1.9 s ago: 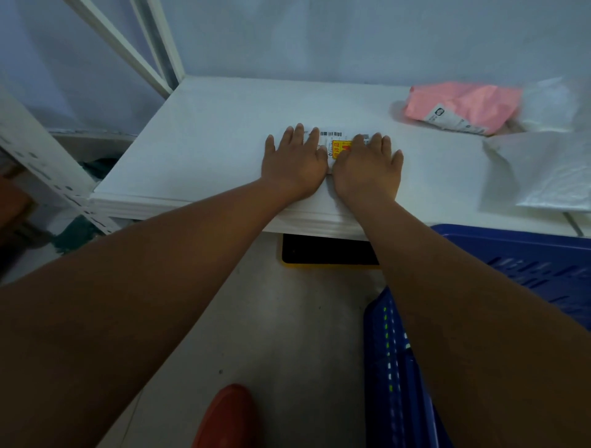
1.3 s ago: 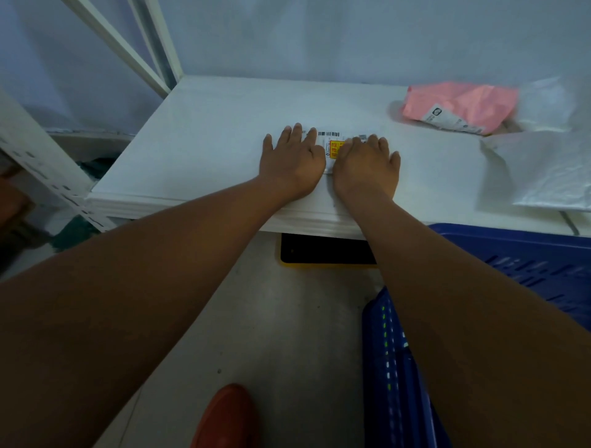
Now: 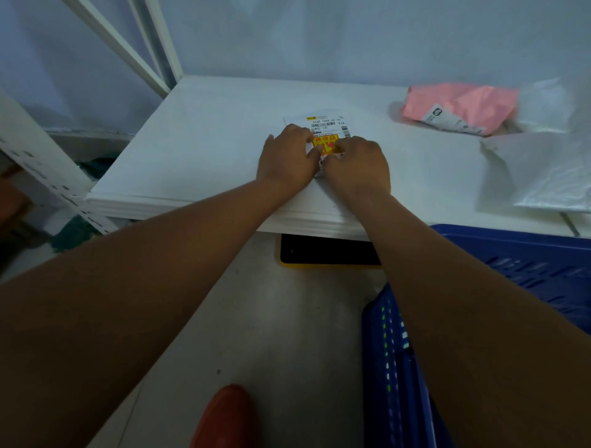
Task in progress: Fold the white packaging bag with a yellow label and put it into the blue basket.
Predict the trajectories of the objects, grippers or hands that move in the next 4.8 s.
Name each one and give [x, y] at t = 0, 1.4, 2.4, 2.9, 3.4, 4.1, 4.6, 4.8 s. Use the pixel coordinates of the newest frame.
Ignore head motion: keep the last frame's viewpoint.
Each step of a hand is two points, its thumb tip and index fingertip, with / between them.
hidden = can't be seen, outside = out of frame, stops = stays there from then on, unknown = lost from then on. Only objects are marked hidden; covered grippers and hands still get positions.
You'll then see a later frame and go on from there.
white bag with yellow label: [323, 139] [331, 160] [325, 159] [330, 156] [333, 154] hidden hidden hidden
left hand: [318, 146]/[311, 141] [319, 152]/[309, 153] [320, 157]/[317, 145] [295, 141]/[292, 122] [293, 124]/[299, 134] unknown
right hand: [335, 155]/[335, 159] [396, 116]/[377, 110] [420, 139]/[376, 144] [394, 131]/[344, 143] [408, 142]/[357, 145] unknown

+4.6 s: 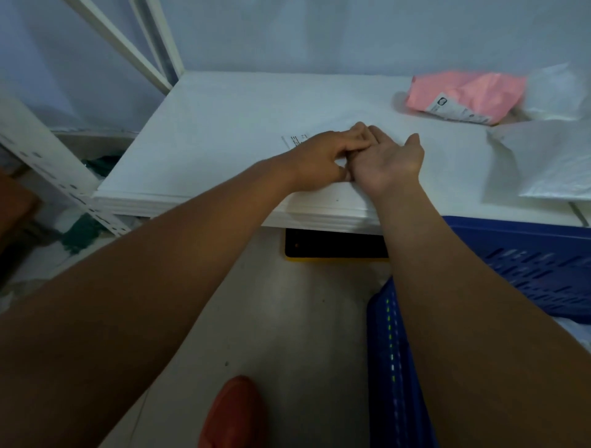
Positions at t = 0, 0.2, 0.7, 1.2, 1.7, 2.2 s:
white bag with yellow label: hidden hidden [331, 156] [334, 147] [335, 141] [343, 131]

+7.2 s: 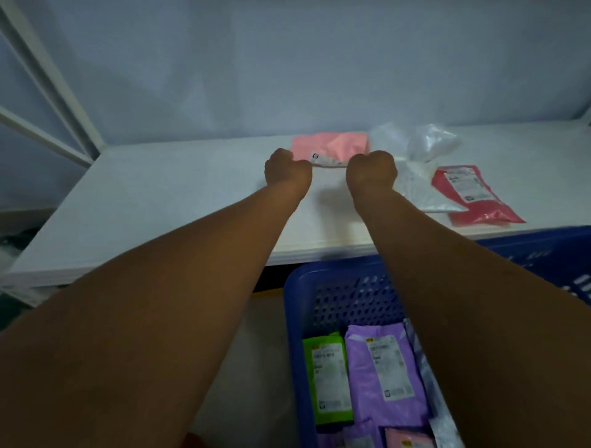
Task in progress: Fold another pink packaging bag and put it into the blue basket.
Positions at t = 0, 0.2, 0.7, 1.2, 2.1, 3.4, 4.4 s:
light pink packaging bag: [330, 149] [329, 146] [327, 145] [287, 160] [258, 213] [264, 210] [258, 211]
left hand: [301, 165]/[292, 157] [302, 152]/[278, 143] [308, 146]/[301, 141] [249, 156]/[255, 155] [246, 184]/[251, 187] [257, 188]/[251, 168] [255, 193]/[260, 176]
right hand: [361, 161]/[357, 162] [357, 154]/[361, 150] [336, 145]/[362, 138] [321, 140]/[324, 123] [256, 162]/[257, 167] [267, 188]/[281, 168] [262, 194]/[273, 174]

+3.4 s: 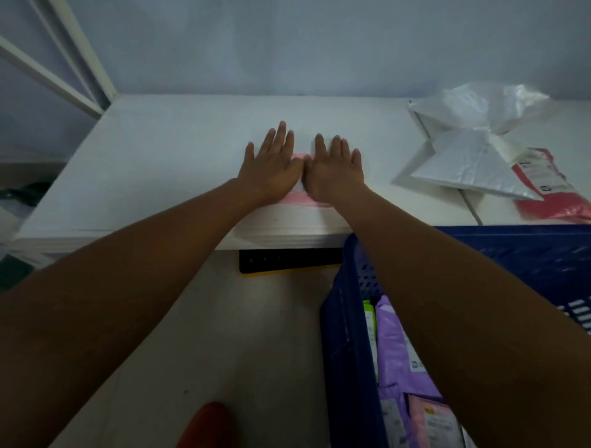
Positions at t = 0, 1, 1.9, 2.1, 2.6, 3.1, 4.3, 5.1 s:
light pink packaging bag: [301, 183] [295, 183] [301, 172] [300, 173] [295, 165] [299, 139] [511, 215] [553, 404]
left hand: [297, 157]/[290, 132] [294, 163]/[299, 142] [295, 163]/[286, 138] [288, 168]/[290, 157] [275, 154]/[269, 146] [267, 131]/[268, 144] [458, 250]/[428, 232] [549, 439]/[539, 430]
right hand: [307, 158]/[323, 135] [302, 164]/[314, 142] [316, 158]/[335, 140] [323, 154]/[337, 147] [343, 142]/[354, 138] [332, 141]/[352, 130] [566, 216]/[544, 202] outside/[572, 388]

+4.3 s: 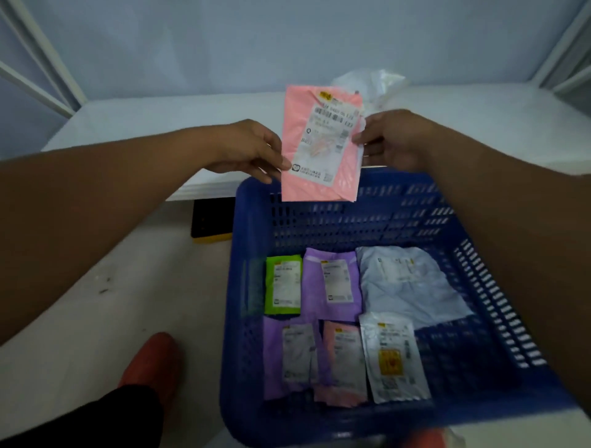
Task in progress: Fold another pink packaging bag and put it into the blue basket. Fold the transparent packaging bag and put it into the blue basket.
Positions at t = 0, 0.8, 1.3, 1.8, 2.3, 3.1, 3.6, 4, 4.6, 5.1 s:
light pink packaging bag: [321, 143] [421, 309] [441, 350] [441, 352] [448, 356] [431, 338] stops
left hand: [286, 167]/[281, 164] [412, 328]/[407, 325] [426, 360]/[420, 368] [422, 352]/[418, 368] [443, 355]/[437, 341] [419, 356]/[423, 321] [395, 250]/[387, 236] [342, 177]/[338, 170] [298, 110]/[275, 104] [284, 105]/[286, 119]
right hand: [355, 141]/[346, 135] [451, 300]/[443, 299] [466, 338]/[466, 340] [470, 345]/[467, 346] [463, 337]/[461, 341] [436, 319]/[436, 328] [395, 237]/[402, 241] unknown

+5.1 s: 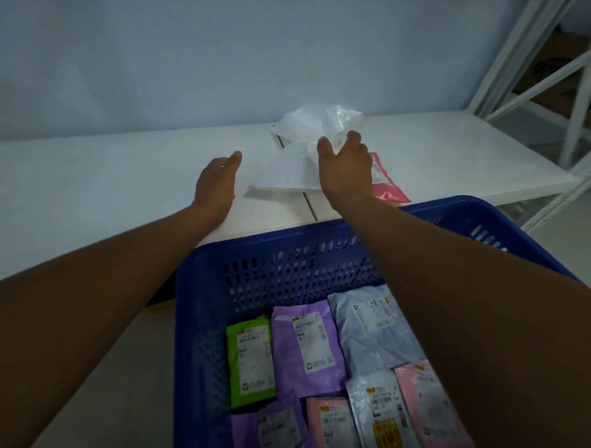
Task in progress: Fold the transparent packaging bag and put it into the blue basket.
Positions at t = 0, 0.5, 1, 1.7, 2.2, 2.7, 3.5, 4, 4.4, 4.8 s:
translucent white padded bag: [295, 168] [291, 166] [224, 172] [227, 168] [228, 166] [234, 168] [167, 149] [158, 160] [160, 160] [176, 150]
left hand: [236, 151]/[240, 165] [248, 167]/[259, 183] [160, 165]/[180, 189] [200, 185]/[196, 185] [212, 199]/[197, 201] [217, 203]/[199, 201] [143, 168]/[161, 170] [149, 162]/[144, 208] [167, 166]/[164, 207] [157, 183]/[155, 186]
right hand: [324, 135]/[344, 136] [319, 146]/[326, 155] [244, 156]/[237, 162] [239, 167]/[229, 166] [235, 167]/[224, 163] [243, 167]/[235, 163] [260, 192]/[250, 175] [255, 177]/[249, 181] [256, 179]/[248, 181] [265, 178]/[257, 174]

